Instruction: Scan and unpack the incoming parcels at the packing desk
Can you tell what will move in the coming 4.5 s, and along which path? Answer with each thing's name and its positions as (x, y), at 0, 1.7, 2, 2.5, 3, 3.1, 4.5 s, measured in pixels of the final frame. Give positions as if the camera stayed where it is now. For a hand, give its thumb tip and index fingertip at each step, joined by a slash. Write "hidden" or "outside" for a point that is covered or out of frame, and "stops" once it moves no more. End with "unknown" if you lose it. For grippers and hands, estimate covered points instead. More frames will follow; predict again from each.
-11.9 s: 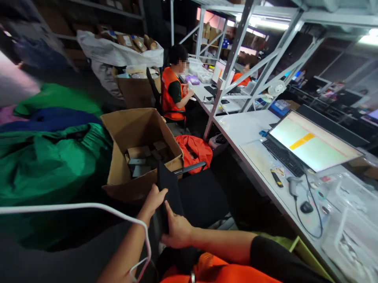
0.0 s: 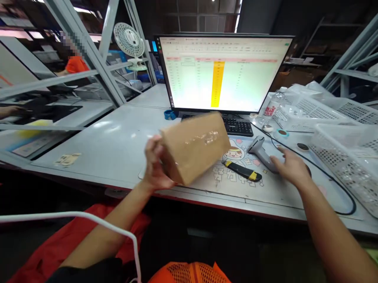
taped brown cardboard parcel: (194, 148) (164, 152) (162, 151) (164, 151) (163, 149) (162, 148) (165, 144)
black and yellow utility knife: (243, 171) (243, 171) (243, 171) (243, 171) (237, 165) (236, 167) (213, 152)
left hand: (186, 165)/(174, 139) (143, 170)/(149, 151) (146, 168)/(149, 155) (145, 168)/(149, 153) (142, 168)/(149, 155) (136, 167)/(145, 153) (137, 125)/(139, 123)
right hand: (272, 155)/(279, 147) (253, 137)/(258, 133) (238, 133)/(237, 128) (233, 133)/(232, 130) (227, 165)/(228, 159) (231, 170)/(230, 164) (202, 136)/(202, 144)

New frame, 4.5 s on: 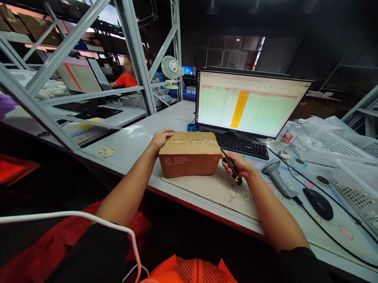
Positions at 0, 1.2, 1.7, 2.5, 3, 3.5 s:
taped brown cardboard parcel: (189, 154) (194, 161) (195, 161) (195, 160) (192, 163) (193, 164)
black and yellow utility knife: (232, 168) (234, 173) (235, 179) (232, 191) (190, 140) hidden
left hand: (172, 134)/(172, 133) (185, 147)/(177, 137) (187, 160)/(182, 141) (190, 161)/(184, 143) (195, 163)/(191, 155) (196, 163)/(191, 158)
right hand: (223, 152)/(222, 159) (225, 153)/(226, 159) (225, 155)/(226, 163) (223, 165)/(226, 174) (191, 139)/(192, 139) (186, 144)/(188, 146)

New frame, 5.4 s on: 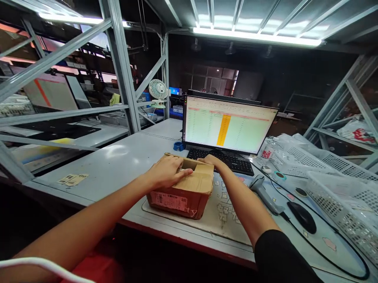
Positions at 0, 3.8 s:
taped brown cardboard parcel: (182, 187) outside
left hand: (192, 169)/(179, 170) (203, 212)/(193, 188)

